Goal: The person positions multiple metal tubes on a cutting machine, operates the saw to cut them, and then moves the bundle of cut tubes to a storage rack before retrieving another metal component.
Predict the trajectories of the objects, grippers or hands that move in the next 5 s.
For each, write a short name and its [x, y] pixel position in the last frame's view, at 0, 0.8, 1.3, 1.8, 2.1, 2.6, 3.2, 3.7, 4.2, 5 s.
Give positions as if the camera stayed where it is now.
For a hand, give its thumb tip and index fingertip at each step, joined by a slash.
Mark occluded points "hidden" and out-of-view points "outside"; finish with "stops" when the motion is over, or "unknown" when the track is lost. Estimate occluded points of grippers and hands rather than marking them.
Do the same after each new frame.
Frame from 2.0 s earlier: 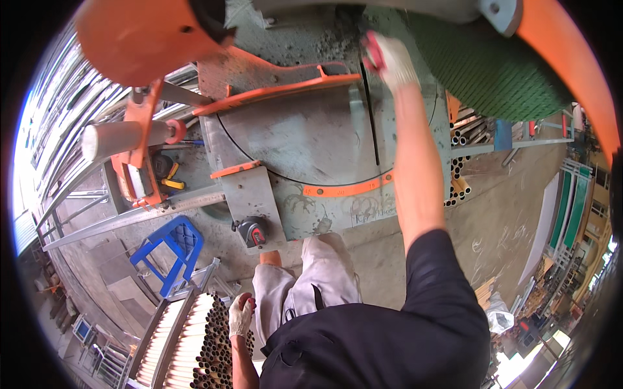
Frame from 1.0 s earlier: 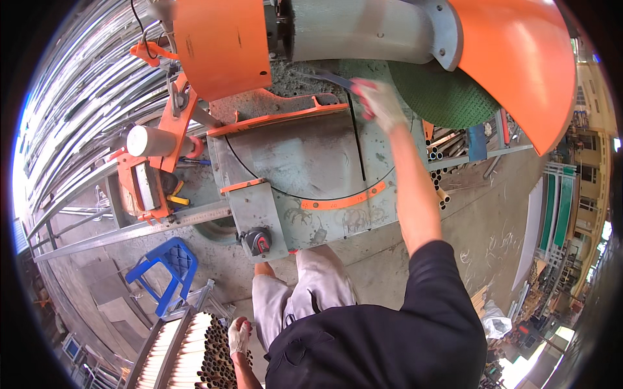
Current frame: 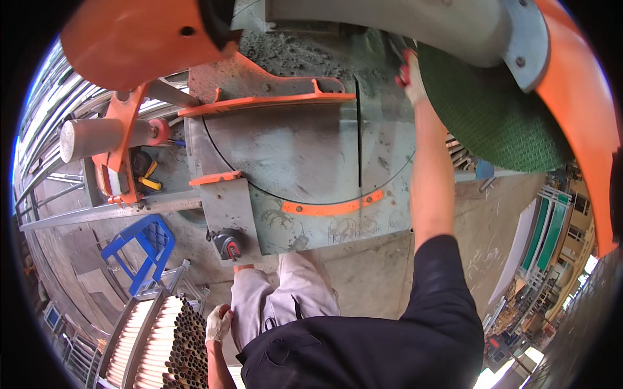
flat metal scraper strip: [397, 49] [406, 31] [412, 19] hidden hidden hidden hidden hidden [301, 46] [286, 51]
left hand: [228, 311]/[228, 308] [204, 302]/[207, 299] [195, 296]/[195, 293] [199, 296]/[200, 298] [199, 295]/[200, 297] [198, 300]/[198, 300] [203, 317]/[204, 315] [188, 322]/[192, 318] [205, 312]/[203, 304] [216, 323]/[216, 319]
right hand: [415, 60]/[407, 64] [396, 130]/[391, 122] [444, 75]/[432, 71] [414, 45]/[407, 47] [399, 32]/[392, 35] [383, 25]/[375, 28] [375, 33]/[368, 37] [409, 68]/[403, 68] [308, 49]/[305, 56] [293, 52]/[299, 53]

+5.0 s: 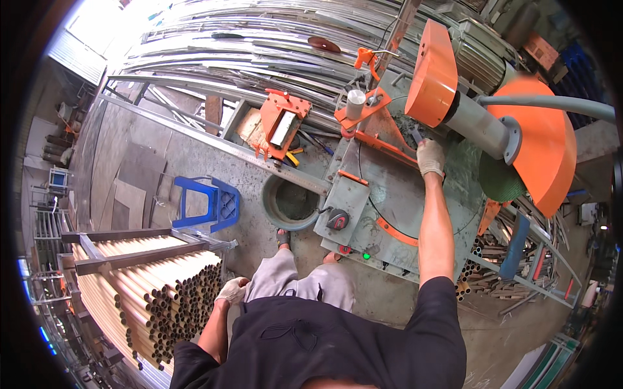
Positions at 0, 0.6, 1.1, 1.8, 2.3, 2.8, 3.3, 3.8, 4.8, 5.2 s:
orange air blow gun with hose: [366, 58] [366, 58] [366, 58] [382, 67] [210, 112] [350, 299] [362, 298] [426, 281] [461, 201] [441, 185]
left hand: [249, 288]/[248, 287] [234, 261]/[235, 261] [224, 259]/[227, 260] [224, 251]/[227, 252] [230, 217]/[230, 221] [292, 213]/[301, 215] [285, 252]/[290, 250] [326, 253]/[331, 253] [363, 231]/[365, 231] [336, 233]/[340, 232]
right hand: [420, 139]/[422, 141] [323, 172]/[321, 173] [323, 176]/[323, 175] [375, 65]/[376, 76] [238, 139]/[247, 137] [350, 288]/[338, 279] [374, 287]/[356, 287] [428, 274]/[415, 272] [442, 180]/[433, 193] [420, 164]/[413, 175]

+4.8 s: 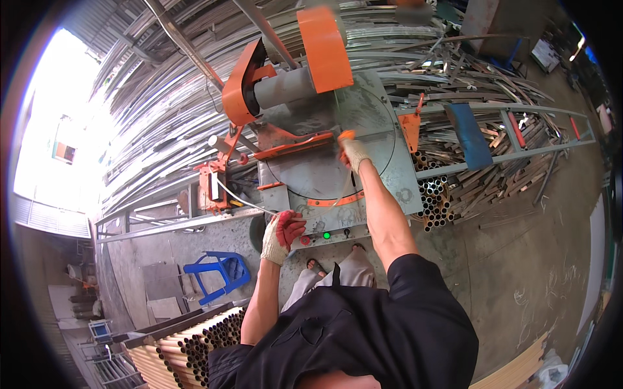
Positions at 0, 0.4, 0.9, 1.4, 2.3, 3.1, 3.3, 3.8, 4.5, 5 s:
orange air blow gun with hose: [346, 139] [320, 140] [312, 132] [339, 125] [333, 117] [347, 143] [366, 156] [350, 136] [356, 133] [359, 155]
left hand: [287, 213]/[293, 213] [271, 226]/[278, 225] [249, 224]/[256, 221] [251, 210]/[262, 207] [306, 210]/[312, 213] [288, 219]/[297, 218] [306, 215]/[314, 215] [308, 210]/[316, 210] [314, 213]/[323, 212] [316, 210]/[324, 211]
right hand: [340, 136]/[340, 151] [314, 139]/[314, 150] [314, 127]/[307, 138] [324, 126]/[325, 137] [330, 122]/[337, 130] [348, 142]/[346, 158] [374, 153]/[367, 167] [345, 139]/[350, 149] [350, 139]/[356, 148] [354, 156]/[362, 163]

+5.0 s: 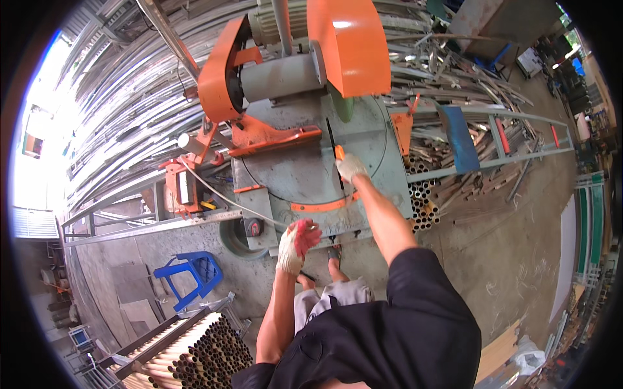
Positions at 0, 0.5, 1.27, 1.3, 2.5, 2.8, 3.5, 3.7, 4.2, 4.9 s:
orange air blow gun with hose: [340, 153] [343, 137] [285, 143] [299, 134] [360, 116] [344, 103] [331, 71] [332, 70] [337, 79] [356, 136]
left hand: [301, 220]/[308, 219] [294, 218]/[302, 215] [263, 213]/[272, 210] [262, 213]/[271, 210] [322, 187]/[323, 184] [320, 174]/[321, 169] [323, 151]/[326, 143] [320, 150]/[324, 142] [323, 156]/[329, 150] [269, 214]/[276, 222]
right hand: [336, 155]/[343, 162] [329, 145]/[332, 156] [294, 136]/[295, 148] [296, 136]/[296, 147] [367, 115]/[361, 125] [351, 101]/[346, 109] [328, 74]/[331, 82] [329, 73]/[331, 80] [335, 83]/[337, 92] [350, 137]/[337, 148]

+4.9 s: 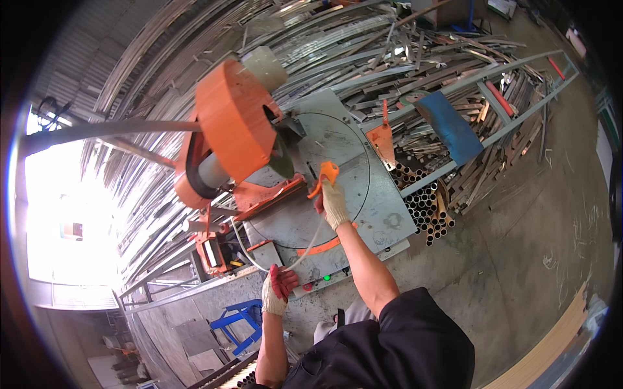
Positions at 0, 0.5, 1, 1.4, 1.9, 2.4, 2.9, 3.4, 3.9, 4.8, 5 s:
orange air blow gun with hose: [327, 174] [315, 207] [267, 203] [302, 200] [300, 187] [333, 187] [298, 226] [283, 385] [295, 326] outside [318, 380]
left hand: [275, 265]/[283, 270] [279, 272]/[294, 266] [310, 317]/[320, 312] [306, 361]/[312, 357] [326, 362]/[331, 361] [344, 358]/[349, 355] [302, 363]/[311, 361] [349, 329]/[352, 328] [337, 341]/[338, 340] [295, 383]/[285, 368] [304, 355]/[290, 335]
right hand: [321, 178]/[314, 192] [310, 223]/[327, 225] [272, 217]/[292, 209] [285, 221]/[301, 213] [294, 202]/[308, 192] [332, 206]/[346, 201] [308, 238]/[307, 232] outside/[288, 382] [301, 341]/[293, 315] outside [309, 383]/[277, 379]

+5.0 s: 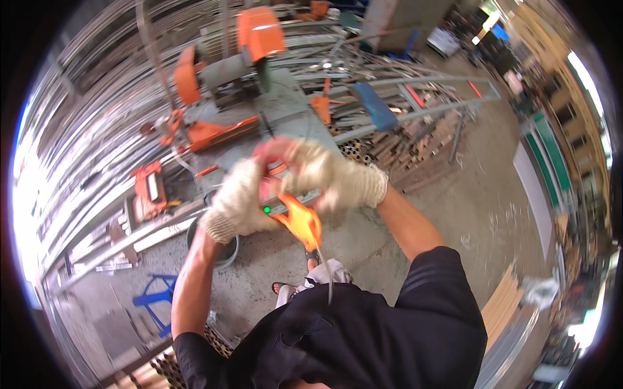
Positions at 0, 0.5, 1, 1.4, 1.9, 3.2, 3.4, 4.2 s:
orange air blow gun with hose: [302, 222] [306, 146] [298, 126] [248, 103] [182, 164] [200, 215] [273, 218] [116, 220]
left hand: [279, 209]/[275, 167] [293, 157]/[282, 150] [286, 148]/[281, 141] [264, 129]/[267, 121] [213, 161]/[207, 154] [188, 211]/[192, 197] [252, 210]/[251, 202] [133, 195]/[123, 198]
right hand: [296, 217]/[269, 194] [331, 176]/[336, 172] [329, 189]/[331, 186] [338, 217]/[338, 214] [355, 227]/[355, 225] [361, 251]/[362, 251] [364, 246]/[365, 246] [353, 228]/[352, 230]

